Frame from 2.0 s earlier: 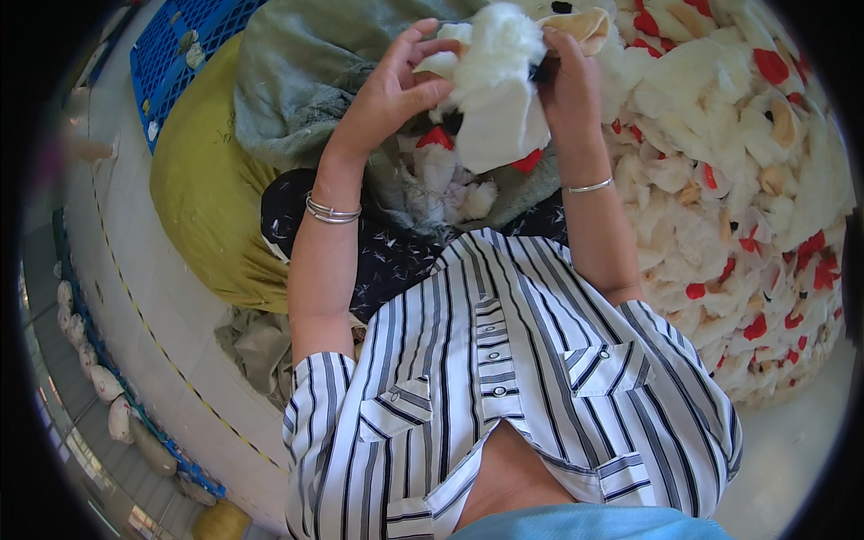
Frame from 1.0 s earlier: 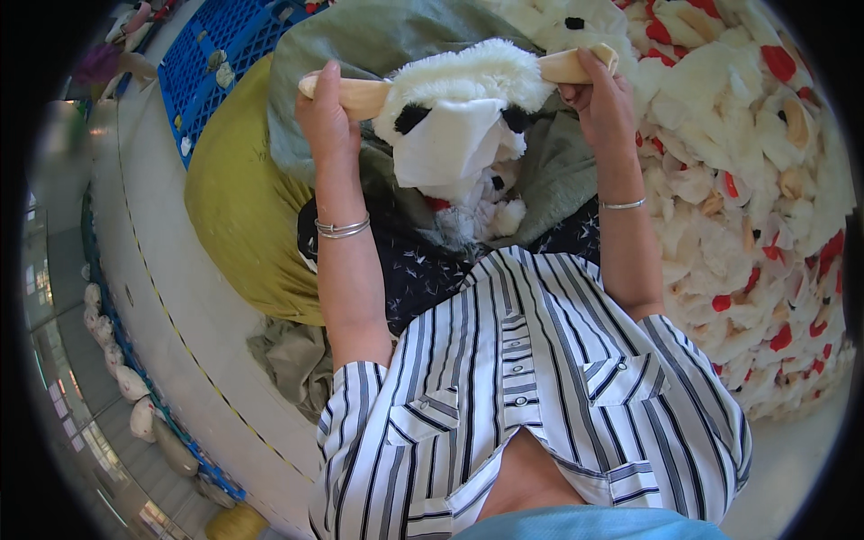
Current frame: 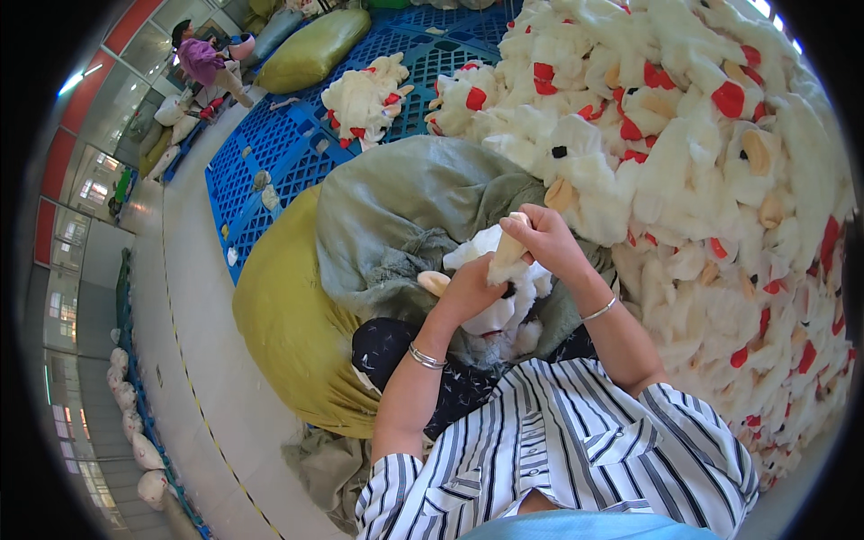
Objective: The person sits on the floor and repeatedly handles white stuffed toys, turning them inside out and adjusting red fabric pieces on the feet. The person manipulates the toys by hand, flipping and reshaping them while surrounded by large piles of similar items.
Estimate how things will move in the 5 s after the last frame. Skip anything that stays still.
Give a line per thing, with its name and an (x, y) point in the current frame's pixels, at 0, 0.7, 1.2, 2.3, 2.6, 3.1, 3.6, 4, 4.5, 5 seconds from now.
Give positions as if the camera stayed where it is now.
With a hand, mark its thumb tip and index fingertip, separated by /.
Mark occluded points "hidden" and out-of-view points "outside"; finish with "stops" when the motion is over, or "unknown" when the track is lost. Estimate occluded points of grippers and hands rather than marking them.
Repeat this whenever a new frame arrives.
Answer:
white plush lamb skin with red feet: (502, 277) (493, 284) (480, 300) (487, 293) (486, 297) (484, 289) stops
left hand: (508, 282)/(506, 264) (481, 267)/(490, 266) (462, 250)/(474, 259) (448, 252)/(463, 257) (455, 257)/(471, 265) (444, 252)/(461, 256) (447, 253)/(461, 254) (436, 246)/(451, 249) (434, 243)/(453, 251) (446, 245)/(466, 255)
right hand: (504, 221)/(516, 238) (546, 184)/(556, 203) (478, 276)/(478, 264) (453, 288)/(460, 283) (469, 266)/(477, 278) (481, 275)/(483, 280) (469, 288)/(492, 283) (476, 290)/(469, 280) (462, 294)/(473, 282) (464, 288)/(463, 298)

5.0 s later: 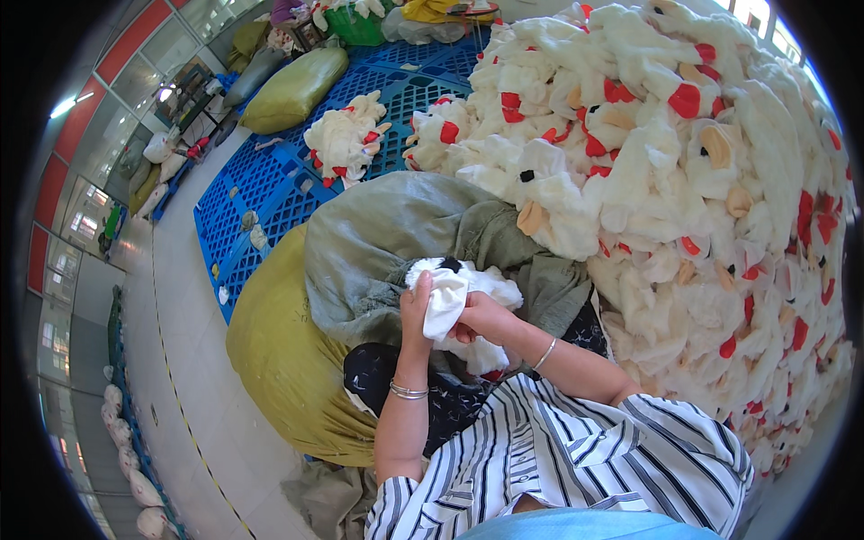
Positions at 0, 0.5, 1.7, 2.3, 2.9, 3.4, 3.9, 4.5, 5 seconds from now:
white plush lamb skin with red feet: (462, 308) (454, 291) (475, 326) (477, 321) (483, 324) (485, 325) (478, 318) stops
left hand: (424, 274)/(444, 282) (430, 286)/(436, 281) (474, 295)/(463, 270) (447, 280)/(451, 281) (459, 297)/(458, 290) (465, 297)/(459, 297) (454, 290)/(450, 290) (460, 297)/(461, 293) (457, 292)/(460, 286)
right hand: (444, 313)/(444, 323) (491, 230)/(488, 252) (465, 305)/(459, 296) (470, 277)/(475, 272) (478, 272)/(480, 268) (490, 267)/(486, 267) (475, 275)/(483, 268) (473, 284)/(477, 280) (472, 283)/(475, 280)

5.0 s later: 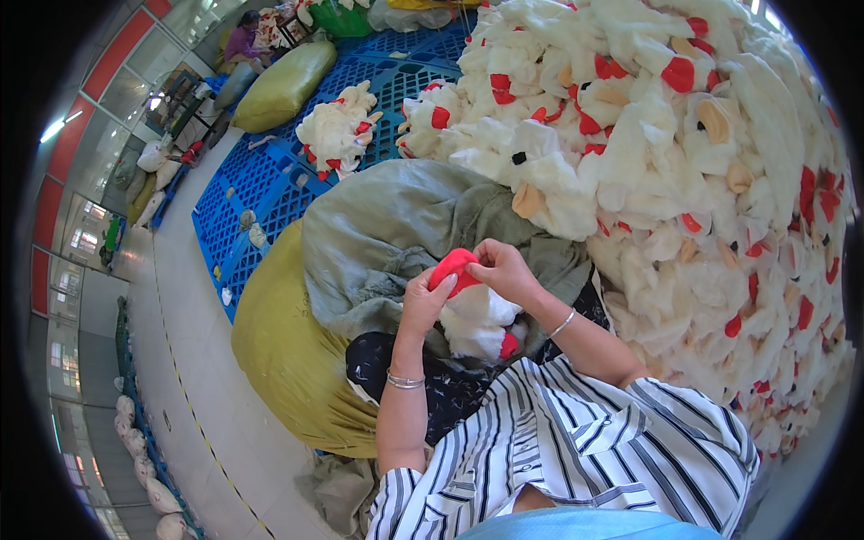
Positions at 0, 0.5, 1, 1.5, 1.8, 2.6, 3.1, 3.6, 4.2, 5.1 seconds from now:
left hand: (454, 278)/(456, 272) (448, 275)/(450, 269) (456, 277)/(459, 279) (469, 290)/(462, 289) (474, 298)/(471, 292) (446, 274)/(445, 266) (459, 282)/(464, 283) (461, 287)/(459, 290) (455, 281)/(459, 279) (458, 280)/(460, 280)
right hand: (469, 268)/(471, 265) (463, 278)/(455, 274) (482, 255)/(484, 255) (480, 257)/(478, 256) (468, 255)/(475, 255) (447, 283)/(462, 285) (456, 276)/(467, 286) (467, 277)/(470, 276) (464, 271)/(462, 279) (472, 291)/(477, 281)

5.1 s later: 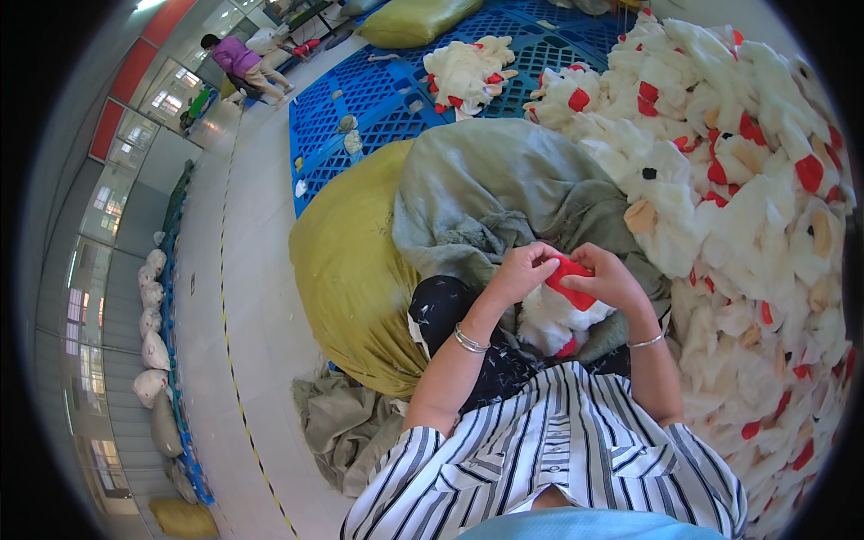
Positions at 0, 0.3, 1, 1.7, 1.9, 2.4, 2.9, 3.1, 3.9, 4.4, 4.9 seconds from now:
white plush lamb skin with red feet: (562, 308) (562, 311) (587, 266) (587, 273) (581, 263) (543, 293) stops
left hand: (557, 262)/(558, 263) (568, 272)/(565, 264) (555, 279)/(549, 273) (522, 282)/(520, 267) (490, 259)/(489, 245) (514, 252)/(513, 262) (528, 250)/(532, 253) (535, 264)/(538, 249) (536, 265)/(539, 247) (534, 265)/(531, 258) (531, 256)/(534, 250)
right hand: (569, 279)/(576, 271) (577, 274)/(576, 268) (650, 232)/(642, 233) (685, 227)/(678, 229) (685, 226)/(680, 226) (541, 269)/(542, 257) (530, 263)/(536, 259) (547, 248)/(551, 249) (541, 262)/(548, 254) (543, 262)/(540, 260) (547, 264)/(540, 252)

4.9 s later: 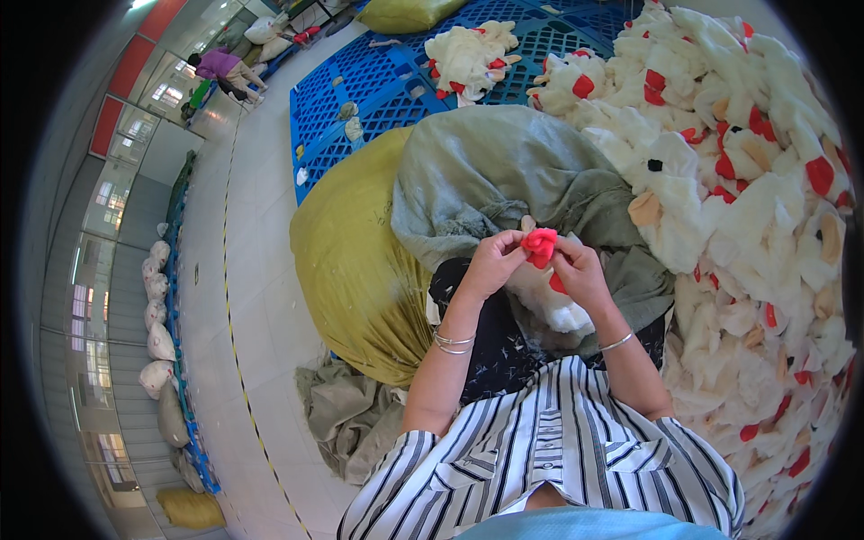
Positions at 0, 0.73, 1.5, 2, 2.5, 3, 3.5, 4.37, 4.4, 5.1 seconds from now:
white plush lamb skin with red feet: (548, 283) (552, 284) (551, 284) (519, 343) (507, 404) (515, 392) (511, 380) (533, 343) (533, 343) (539, 324)
left hand: (532, 249)/(536, 242) (531, 249)/(530, 245) (533, 258)/(540, 257) (437, 234)/(419, 150) (435, 253)/(444, 173) (461, 269)/(454, 188) (448, 281)/(435, 198) (192, 386)/(180, 391) (191, 378)/(175, 380) (353, 293)/(352, 264)
right hand: (548, 257)/(541, 245) (565, 248)/(562, 245) (561, 256)/(553, 252) (536, 298)/(433, 245) (520, 373)/(393, 329) (511, 338)/(413, 276) (490, 331)/(401, 280) (495, 333)/(473, 326) (494, 335)/(472, 329) (498, 357)/(484, 353)

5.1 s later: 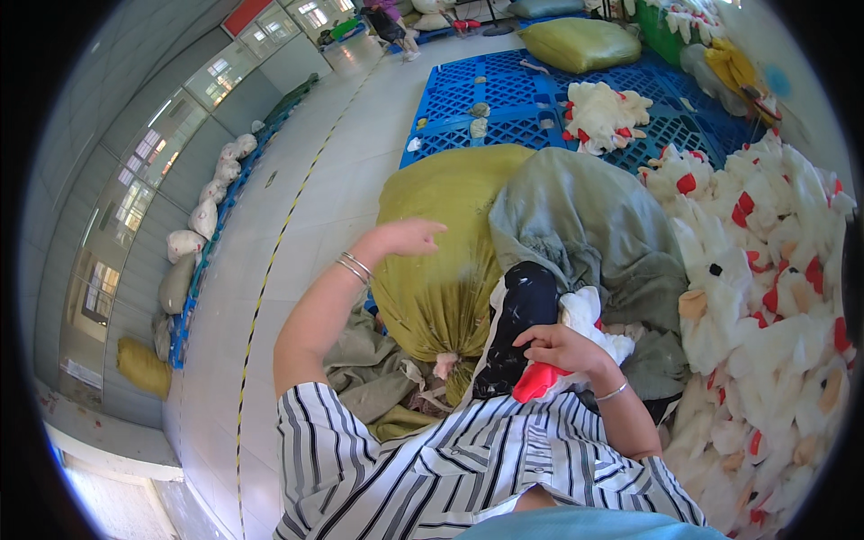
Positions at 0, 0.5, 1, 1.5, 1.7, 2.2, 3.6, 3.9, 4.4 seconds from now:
white plush lamb skin with red feet: (574, 344) (576, 347) (584, 346) (585, 343) (582, 343) (581, 339) (582, 319) (583, 319) (557, 318)
left hand: (434, 248)/(444, 227) (496, 299)/(509, 285) (569, 346)/(574, 322) (582, 344)/(586, 311) (568, 339)/(571, 323) (560, 321)/(564, 320) (488, 243)/(494, 262) (492, 243)/(498, 266) (499, 249)/(509, 265)
right hand: (529, 355)/(518, 348) (540, 340)/(533, 334) (586, 304)/(580, 304) (597, 300)/(595, 298) (595, 302)/(594, 299) (584, 324)/(584, 320) (727, 316)/(716, 324) (711, 326)/(703, 332) (588, 383)/(595, 362)

